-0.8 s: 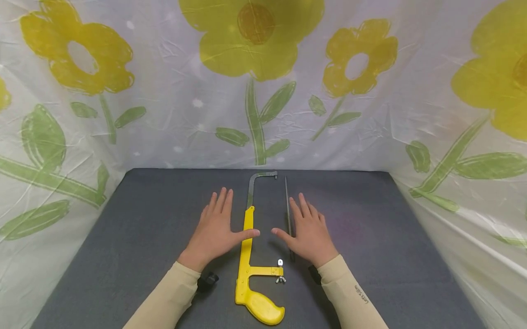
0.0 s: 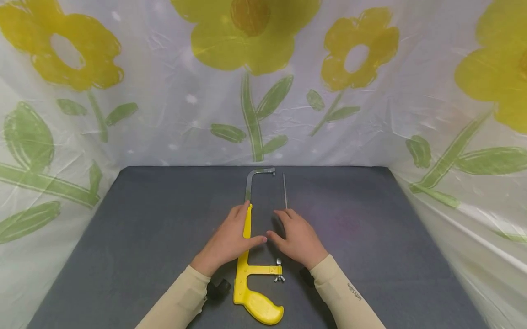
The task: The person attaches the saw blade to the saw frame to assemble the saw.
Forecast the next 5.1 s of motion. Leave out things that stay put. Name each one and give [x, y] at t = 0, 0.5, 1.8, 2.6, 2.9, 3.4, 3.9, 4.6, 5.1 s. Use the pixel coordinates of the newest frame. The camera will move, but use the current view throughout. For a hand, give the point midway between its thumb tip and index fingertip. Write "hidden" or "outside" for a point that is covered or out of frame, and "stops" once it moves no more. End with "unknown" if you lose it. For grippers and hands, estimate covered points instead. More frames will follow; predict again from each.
thin metal saw blade: [286, 203] [286, 203] [287, 212] [287, 212] [286, 212] [286, 212] [286, 212] [283, 212] [278, 212]
left hand: [252, 218] [250, 221] [246, 225] stops
right hand: [267, 222] [274, 228] [287, 236] [287, 234] [286, 235] [284, 233] [284, 229] [281, 228] [277, 230]

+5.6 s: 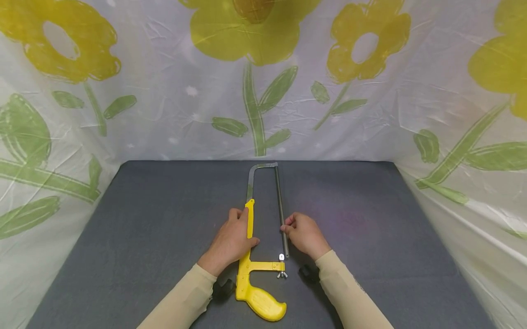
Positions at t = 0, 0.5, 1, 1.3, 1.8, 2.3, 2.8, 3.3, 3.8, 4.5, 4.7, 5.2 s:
right hand: [280, 227] [278, 227] [276, 228] [276, 228] [276, 228] [275, 229] [276, 232] [277, 270] [280, 276] [280, 276] [277, 278] [275, 275]

